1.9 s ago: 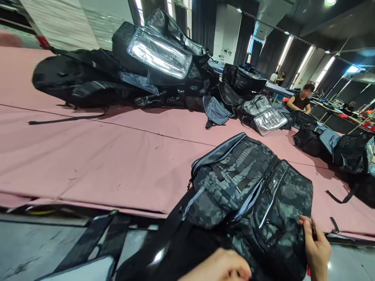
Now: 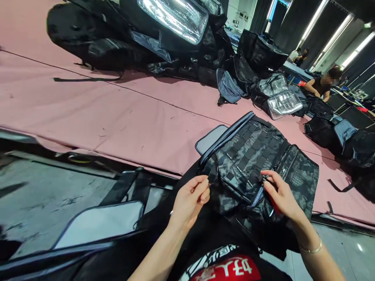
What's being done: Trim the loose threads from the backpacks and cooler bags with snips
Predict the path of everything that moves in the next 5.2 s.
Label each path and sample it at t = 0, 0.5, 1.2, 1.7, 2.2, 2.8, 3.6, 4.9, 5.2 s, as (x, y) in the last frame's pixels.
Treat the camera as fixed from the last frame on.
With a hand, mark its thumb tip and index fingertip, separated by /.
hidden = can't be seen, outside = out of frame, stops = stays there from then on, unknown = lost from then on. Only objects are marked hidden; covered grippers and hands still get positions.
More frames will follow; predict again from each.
camouflage backpack: (258, 176) (257, 172) (257, 170) (261, 180) (265, 181) (261, 192) (263, 194) stops
black thread snips with red ribbon: (267, 183) (233, 190) (248, 183) (248, 194) (259, 169) (273, 139) (254, 159) stops
left hand: (211, 181)/(207, 180) (213, 185)/(212, 184) (208, 185)/(215, 184) (249, 151)/(251, 154) (264, 132)/(263, 133) (252, 153)/(246, 158) (237, 149)/(229, 154) (239, 152)/(231, 155) (238, 151)/(231, 155)
right hand: (266, 183)/(263, 176) (231, 197)/(232, 189) (245, 186)/(247, 183) (253, 198)/(247, 195) unknown

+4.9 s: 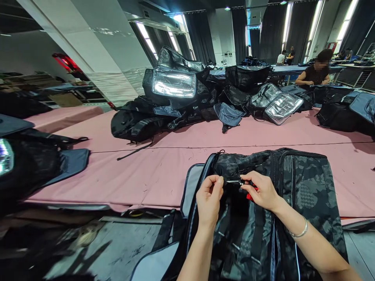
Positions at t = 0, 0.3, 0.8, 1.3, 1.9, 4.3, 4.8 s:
camouflage backpack: (264, 215) (264, 215) (265, 215) (264, 210) (264, 200) hidden (256, 165)
black thread snips with red ribbon: (241, 182) (242, 182) (244, 182) (262, 165) (256, 162) (343, 199) (321, 179)
left hand: (222, 179)/(221, 183) (222, 179)/(221, 183) (224, 180)/(223, 183) (231, 175)/(230, 175) (238, 162)/(236, 162) unknown
right hand: (244, 186)/(241, 181) (245, 185)/(242, 180) (247, 185)/(243, 181) (260, 169)/(259, 163) (257, 165)/(255, 160) (333, 191)/(328, 190) (312, 173)/(305, 172)

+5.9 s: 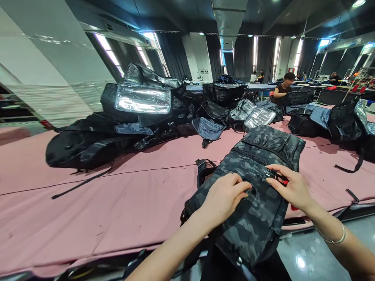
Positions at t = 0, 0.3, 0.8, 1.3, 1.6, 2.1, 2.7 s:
black thread snips with red ribbon: (275, 176) (270, 185) (254, 190) (270, 185) (273, 183) (271, 184) (262, 188)
left hand: (245, 192)/(249, 188) (241, 182)/(240, 186) (235, 182)/(236, 188) (236, 179)/(241, 176) (231, 172)/(233, 172) (242, 181)/(244, 185) (244, 179)/(241, 185)
right hand: (268, 179)/(266, 170) (267, 187)/(266, 183) (257, 196)/(256, 192) (265, 189)/(263, 185) (269, 186)/(268, 181) (268, 188)/(266, 183) (263, 190)/(261, 189)

